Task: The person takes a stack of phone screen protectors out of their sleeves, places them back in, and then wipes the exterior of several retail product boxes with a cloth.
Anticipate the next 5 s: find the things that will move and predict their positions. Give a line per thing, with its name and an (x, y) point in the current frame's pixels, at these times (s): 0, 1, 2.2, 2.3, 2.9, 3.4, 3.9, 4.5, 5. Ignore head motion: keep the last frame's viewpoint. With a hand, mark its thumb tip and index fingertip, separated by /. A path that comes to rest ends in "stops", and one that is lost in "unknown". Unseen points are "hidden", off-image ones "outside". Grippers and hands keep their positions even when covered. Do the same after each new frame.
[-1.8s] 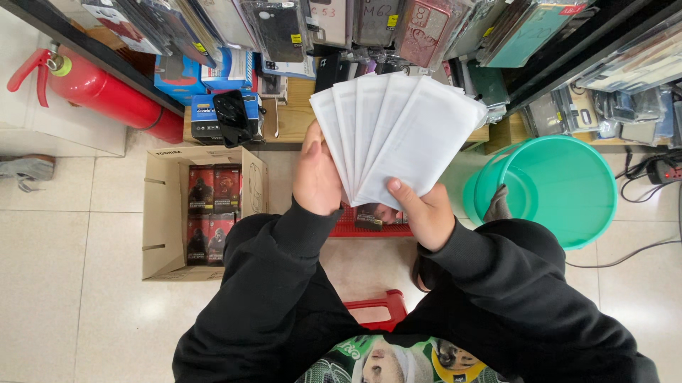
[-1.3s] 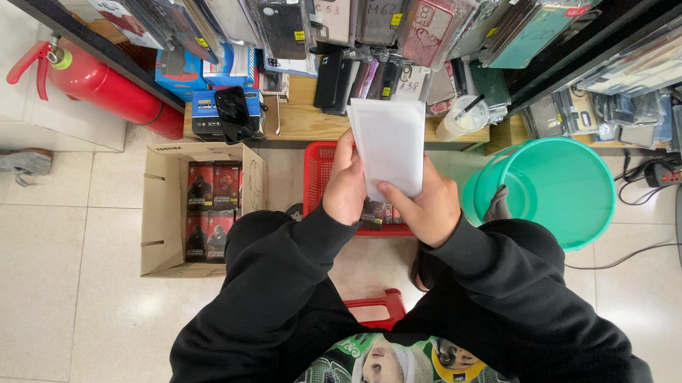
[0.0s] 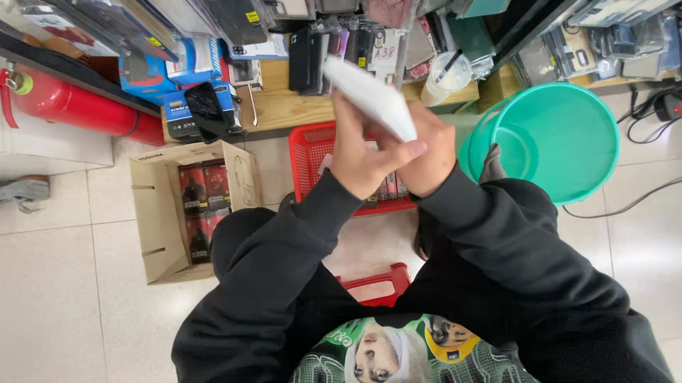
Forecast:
stack of screen protectors in white sleeves: (372, 99) (469, 42) (449, 72) (486, 49) (456, 132) (452, 135) (432, 130) (406, 163) (392, 139)
red and black gorilla screen protector box: hidden (375, 153) (333, 147) (337, 152) (366, 170) (364, 165) (359, 151) (346, 147) (362, 139)
left hand: (420, 148)/(369, 77) (380, 181)/(367, 174) (330, 137)/(319, 100) (333, 139)/(324, 107) (362, 169)/(362, 141) (357, 166)/(346, 136) (353, 161)/(341, 137) (347, 156)/(332, 142) (347, 154)/(332, 141)
right hand: (381, 121)/(386, 111) (436, 66)/(431, 67) (408, 121)/(412, 91) (434, 99)/(439, 64) (396, 146)/(399, 121) (393, 151)/(399, 129) (378, 153)/(390, 128) (369, 149)/(381, 134) (368, 151)/(374, 129)

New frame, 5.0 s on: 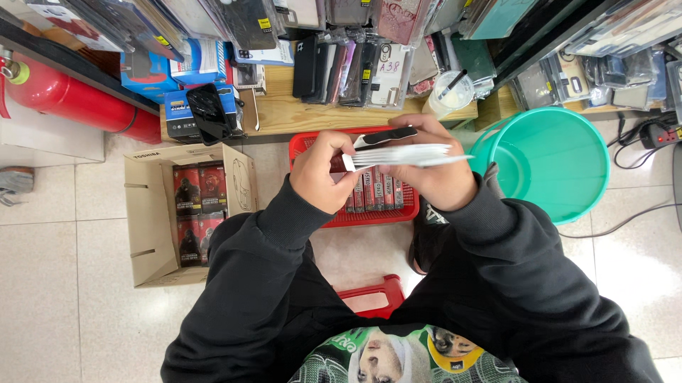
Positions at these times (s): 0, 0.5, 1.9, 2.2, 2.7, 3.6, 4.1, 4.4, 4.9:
stack of screen protectors in white sleeves: (403, 156) (370, 145) hidden hidden hidden hidden hidden hidden hidden
red and black gorilla screen protector box: (373, 154) (367, 157) (369, 199) (369, 204) (369, 181) (343, 168) (345, 168) (346, 165) (338, 162)
gray cleaning cloth: (491, 179) (491, 179) (491, 179) (491, 179) (491, 179) (491, 179) (491, 179) (501, 178) (508, 181)
left hand: (357, 167)/(345, 154) (359, 164)/(334, 140) (353, 150)/(351, 144) (360, 154)/(353, 153) (376, 162)/(360, 132) (348, 159)/(315, 98) (349, 164)/(315, 96) (350, 161)/(315, 95) (340, 155)/(307, 94)
right hand: (379, 166)/(386, 145) (385, 160)/(395, 120) (388, 167)/(396, 137) (389, 166)/(398, 145) (394, 151)/(402, 134) (509, 78)/(509, 67) (496, 167)/(502, 171) (485, 197)/(493, 173) (509, 189)/(509, 175)

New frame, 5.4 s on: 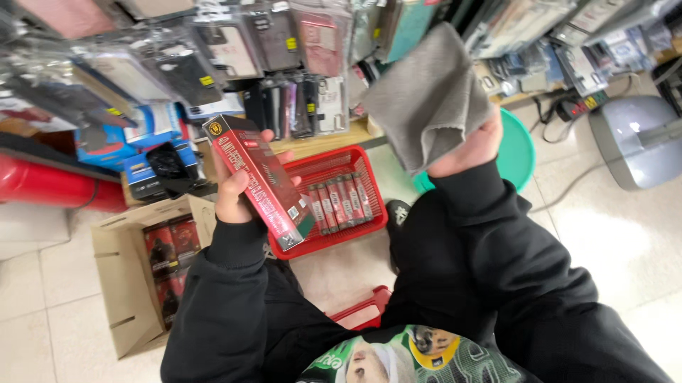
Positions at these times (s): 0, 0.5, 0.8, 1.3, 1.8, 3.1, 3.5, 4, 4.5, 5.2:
red and black gorilla screen protector box: (261, 181) (247, 194) (234, 191) (269, 202) (237, 185) (323, 224) (269, 176) (320, 204) (260, 177) (318, 207)
gray cleaning cloth: (428, 98) (292, 155) (289, 145) (299, 165) (299, 153) (287, 144) (277, 210) (326, 126) (280, 217) (303, 135)
left hand: (246, 174)/(232, 131) (212, 186)/(244, 119) (206, 184)/(225, 116) (271, 210)/(255, 125) (209, 181)/(216, 121) (296, 175)/(302, 147) (218, 161)/(232, 122) (289, 173)/(300, 138) (207, 157)/(225, 126) (332, 210)/(315, 150)
right hand: (438, 139)/(425, 134) (342, 144)/(326, 149) (354, 127)/(328, 129) (323, 170)/(318, 156) (330, 129)/(324, 141) (311, 202)/(304, 140) (288, 285)/(262, 239) (355, 130)/(350, 113) (298, 292)/(265, 249) (346, 191)/(320, 142)

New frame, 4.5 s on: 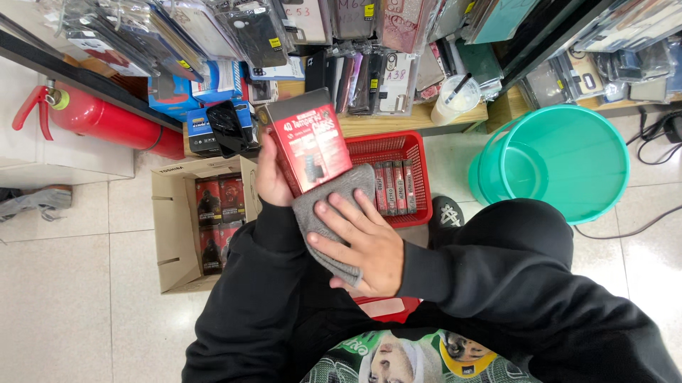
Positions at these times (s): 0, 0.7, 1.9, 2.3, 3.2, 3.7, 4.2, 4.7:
red and black gorilla screen protector box: (313, 160) (371, 205) (377, 201) (363, 192) (377, 207) (321, 174) (357, 215) (340, 183)
gray cleaning cloth: (335, 221) (398, 161) (416, 160) (400, 189) (405, 168) (361, 187) (364, 179) (351, 198)
left hand: (264, 131)/(287, 99) (386, 212)/(378, 140) (386, 244)/(381, 173) (389, 215)/(375, 159) (387, 236)/(376, 161) (283, 148)/(301, 110) (327, 165)/(352, 131) (313, 152)/(338, 118)
right hand: (334, 288)/(308, 237) (410, 200)/(389, 135) (443, 173)/(397, 140) (439, 243)/(383, 187) (428, 185)/(385, 149) (377, 260)/(343, 200) (353, 237)/(340, 176) (344, 269)/(317, 215)

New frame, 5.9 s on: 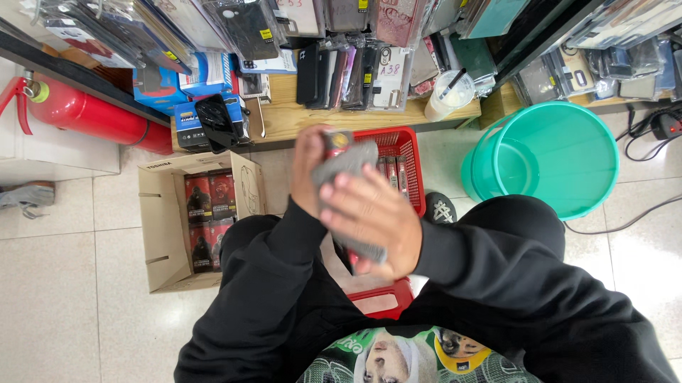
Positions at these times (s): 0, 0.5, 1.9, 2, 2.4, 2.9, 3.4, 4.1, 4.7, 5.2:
red and black gorilla screen protector box: (345, 199) (339, 198) (365, 236) (360, 216) (321, 154) (302, 158) (362, 229) (312, 165) (360, 220) (298, 163)
gray cleaning cloth: (350, 200) (343, 211) (393, 175) (399, 171) (388, 194) (336, 221) (371, 165) (330, 221) (363, 156) (323, 229)
left hand: (314, 146)/(331, 132) (301, 138)/(326, 136) (346, 162)/(357, 164) (335, 155)/(343, 146) (281, 128)/(283, 117) (246, 137)/(267, 94) (333, 155)/(362, 137) (251, 139)/(285, 99) (317, 157)/(343, 138) (235, 131)/(262, 99)
right hand: (363, 280)/(319, 217) (364, 274)/(321, 227) (420, 181)/(372, 147) (429, 152)/(382, 140) (393, 152)/(364, 150) (360, 298)/(315, 247) (351, 234)/(341, 171) (331, 287)/(300, 239) (356, 206)/(349, 144) (331, 302)/(296, 254)

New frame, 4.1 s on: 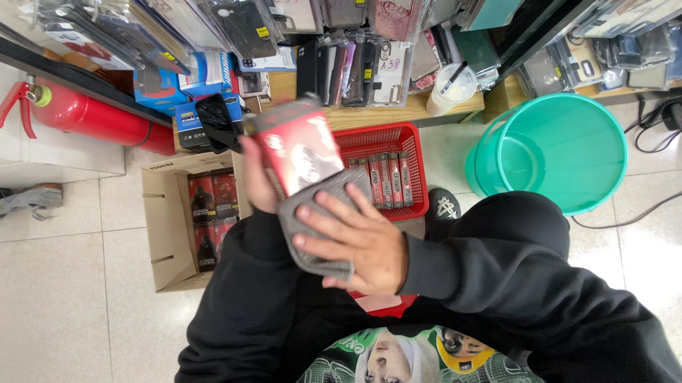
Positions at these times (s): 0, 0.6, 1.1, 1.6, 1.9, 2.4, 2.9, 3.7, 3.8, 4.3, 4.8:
red and black gorilla screen protector box: (307, 165) (359, 219) (293, 163) (352, 216) (353, 207) (314, 186) (351, 228) (352, 237) (355, 237) (296, 184) (341, 223)
gray cleaning cloth: (325, 221) (356, 156) (317, 230) (350, 169) (381, 154) (315, 244) (344, 175) (346, 175) (354, 162) (323, 244) (356, 189)
left hand: (245, 140)/(278, 99) (314, 156)/(340, 136) (228, 133)/(256, 100) (312, 154)/(344, 127) (326, 154)/(344, 137) (276, 144)/(298, 127) (330, 163)/(337, 150) (320, 158)/(330, 138) (332, 162)/(338, 138) (242, 152)/(298, 125) (321, 178)/(351, 136)
right hand: (327, 289)/(295, 240) (350, 206)/(342, 143) (326, 304)/(291, 255) (345, 225)/(328, 166) (396, 141)/(369, 124) (345, 310)/(302, 266) (357, 242)/(326, 188) (365, 235)/(329, 185) (376, 209)/(340, 162) (357, 314)/(311, 255) (340, 253)/(327, 190)

